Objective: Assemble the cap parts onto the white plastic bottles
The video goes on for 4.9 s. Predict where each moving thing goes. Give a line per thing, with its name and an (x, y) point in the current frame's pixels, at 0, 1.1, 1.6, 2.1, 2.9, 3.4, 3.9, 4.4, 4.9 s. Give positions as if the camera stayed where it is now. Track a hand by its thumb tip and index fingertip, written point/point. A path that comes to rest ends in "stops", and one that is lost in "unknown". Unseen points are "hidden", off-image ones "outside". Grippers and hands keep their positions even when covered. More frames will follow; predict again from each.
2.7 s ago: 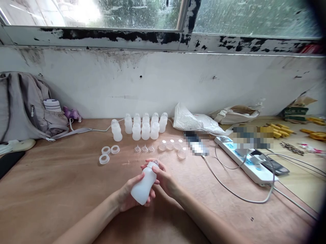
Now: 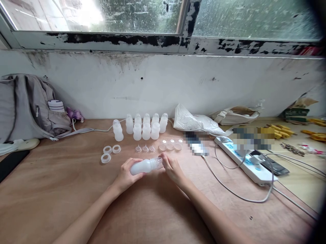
white plastic bottle: (143, 167) (144, 181) (143, 180) (140, 163) (128, 132) stops
clear dome cap: (160, 163) (162, 178) (160, 176) (150, 157) (127, 121) stops
white screw ring: (106, 158) (106, 158) (106, 158) (106, 158) hidden hidden (119, 155) (136, 167) (137, 160)
clear silicone nipple: (152, 148) (152, 148) (152, 148) (152, 148) (152, 148) (152, 148) (151, 149) (152, 152) (145, 160)
left hand: (144, 173)/(143, 162) (147, 188)/(146, 173) (144, 184)/(145, 171) (140, 170)/(139, 159) (115, 153)/(116, 150) (111, 156)/(113, 151) (123, 154)/(123, 147) (136, 159)/(139, 163) (140, 164)/(139, 155)
right hand: (163, 154)/(159, 161) (165, 169)/(161, 178) (161, 167)/(159, 174) (146, 161)/(147, 152) (123, 126)/(125, 120) (129, 124)/(131, 118) (153, 149)/(154, 144) (153, 152)/(152, 148) (147, 163)/(143, 157)

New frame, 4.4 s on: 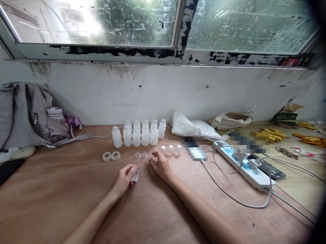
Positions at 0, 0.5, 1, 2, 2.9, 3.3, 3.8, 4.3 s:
white screw ring: (135, 175) (137, 167) (138, 170) (140, 171) (138, 173) (138, 174) (138, 170) (138, 171)
clear silicone nipple: (152, 158) (145, 167) (141, 171) (142, 171) (139, 172) (139, 173) (139, 169) (138, 170)
left hand: (135, 167)/(139, 170) (140, 171)/(139, 162) (142, 174)/(140, 166) (138, 171)/(141, 166) (138, 172)/(137, 173) (138, 175)/(136, 177) (138, 173)/(138, 170) (137, 175)/(137, 170)
right hand: (152, 159)/(151, 155) (147, 170)/(143, 164) (144, 177)/(140, 169) (141, 170)/(139, 165) (141, 174)/(137, 170) (141, 173)/(139, 175) (142, 171)/(139, 169) (141, 174)/(139, 170)

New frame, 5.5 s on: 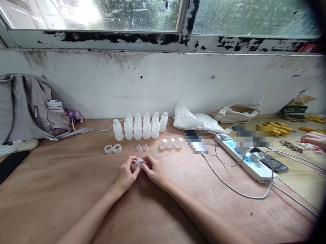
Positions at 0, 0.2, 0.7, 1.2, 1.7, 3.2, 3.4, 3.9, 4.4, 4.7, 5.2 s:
white plastic bottle: (138, 131) (138, 131) (138, 131) (138, 131) (138, 131) (138, 131) (138, 131) (137, 131) (137, 134) (145, 158) (145, 159)
white screw ring: (140, 163) (139, 163) (139, 164) (139, 163) (139, 164) (137, 161) (137, 162) (135, 162) (126, 153) (128, 154) (131, 156)
clear silicone nipple: (140, 162) (140, 162) (140, 163) (140, 162) (140, 163) (137, 160) (138, 161) (135, 162) (126, 153) (127, 155) (129, 157)
left hand: (139, 166)/(139, 161) (138, 165)/(139, 162) (137, 166)/(138, 163) (137, 165)/(138, 162) (139, 166)/(138, 164) (137, 162)/(138, 157) (137, 163)/(139, 158) (135, 163)/(136, 159) (127, 154)/(125, 151) (125, 153)/(127, 153) (127, 154)/(132, 153)
right hand: (143, 164)/(141, 162) (143, 164)/(141, 163) (143, 166)/(142, 165) (142, 163)/(141, 163) (143, 165)/(142, 165) (143, 166)/(140, 164) (144, 162)/(141, 161) (140, 132)/(139, 125) (140, 134)/(139, 133) (147, 154)/(147, 147) (142, 167)/(144, 154)

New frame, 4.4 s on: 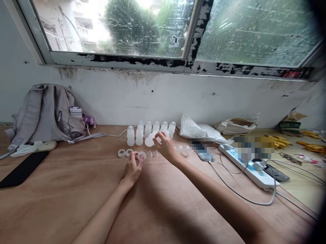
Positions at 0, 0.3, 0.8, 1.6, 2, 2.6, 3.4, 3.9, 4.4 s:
white plastic bottle: (151, 140) (160, 161) (158, 163) (160, 166) (160, 171) (159, 171) (160, 171) (159, 168) (163, 173)
white screw ring: (142, 157) (143, 157) (146, 159) (149, 159) (150, 159) (150, 160) (151, 160) stops
left hand: (143, 157)/(140, 155) (141, 156)/(142, 156) (143, 157)/(146, 157) (147, 158)/(148, 156) (149, 160)/(148, 153) (147, 158)/(149, 153) (151, 161)/(149, 156) (150, 159)/(151, 159) (152, 164)/(153, 159)
right hand: (155, 139)/(154, 138) (162, 157)/(162, 151) (156, 170)/(157, 158) (161, 171)/(160, 163) (162, 166)/(160, 172) (163, 166)/(159, 172) (162, 167)/(160, 172) (161, 172)/(159, 163) (165, 167)/(161, 174)

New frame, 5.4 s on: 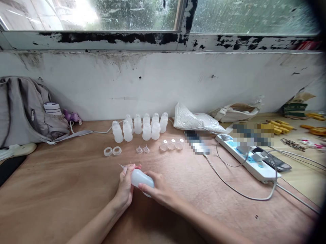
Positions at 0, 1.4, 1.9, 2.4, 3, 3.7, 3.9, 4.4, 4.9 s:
white plastic bottle: (143, 182) (135, 168) (136, 169) (134, 168) (130, 170) (132, 172) (131, 171) (140, 165) (139, 144)
clear dome cap: (164, 146) (164, 150) (158, 156) (154, 162) (147, 171) (149, 171) (149, 169) (153, 161) (142, 133)
white screw ring: (130, 174) (137, 154) (148, 163) (147, 164) (143, 170) (144, 171) (144, 169) (149, 162) (142, 136)
clear silicone nipple: (123, 167) (138, 148) (153, 160) (152, 163) (147, 170) (149, 171) (149, 169) (153, 161) hidden
left hand: (134, 164)/(136, 167) (136, 161)/(141, 161) (141, 168)/(138, 162) (138, 164)/(136, 162) (126, 159)/(127, 162) (126, 163)/(128, 166) (126, 162)/(128, 165) (134, 163)/(137, 161) (124, 159)/(127, 156)
right hand: (140, 185)/(140, 180) (164, 150)/(166, 145) (162, 151)/(161, 151) (156, 157)/(153, 157) (152, 171)/(150, 167) (151, 174)/(150, 168) (152, 171)/(150, 165) (155, 158)/(153, 154) (139, 135)/(139, 128)

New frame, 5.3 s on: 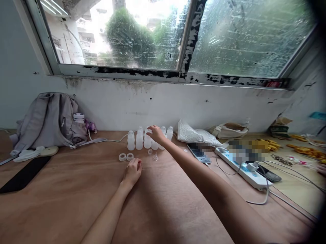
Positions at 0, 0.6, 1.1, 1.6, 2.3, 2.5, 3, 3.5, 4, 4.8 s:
white screw ring: (130, 157) (130, 157) (130, 157) (130, 157) (130, 157) (130, 156) (138, 166) (146, 166) (155, 172) (155, 172)
clear silicone nipple: (150, 152) (150, 152) (150, 152) (150, 152) (142, 158) (143, 159) (158, 164) (166, 162) (163, 168) (160, 170)
left hand: (139, 164)/(142, 164) (140, 166)/(143, 165) (139, 165)/(142, 165) (139, 165)/(141, 164) (135, 164)/(137, 161) (137, 164)/(136, 157) (141, 165)/(140, 159) (149, 166)/(148, 160) (160, 175)/(154, 165) (159, 174)/(157, 165)
right hand: (147, 133)/(147, 129) (147, 134)/(148, 131) (148, 135)/(148, 132) (147, 134)/(146, 130) (145, 160)/(142, 160) (146, 163)/(142, 160) (162, 168)/(158, 165) (171, 160)/(168, 161) (168, 165)/(165, 165) (164, 172)/(157, 170)

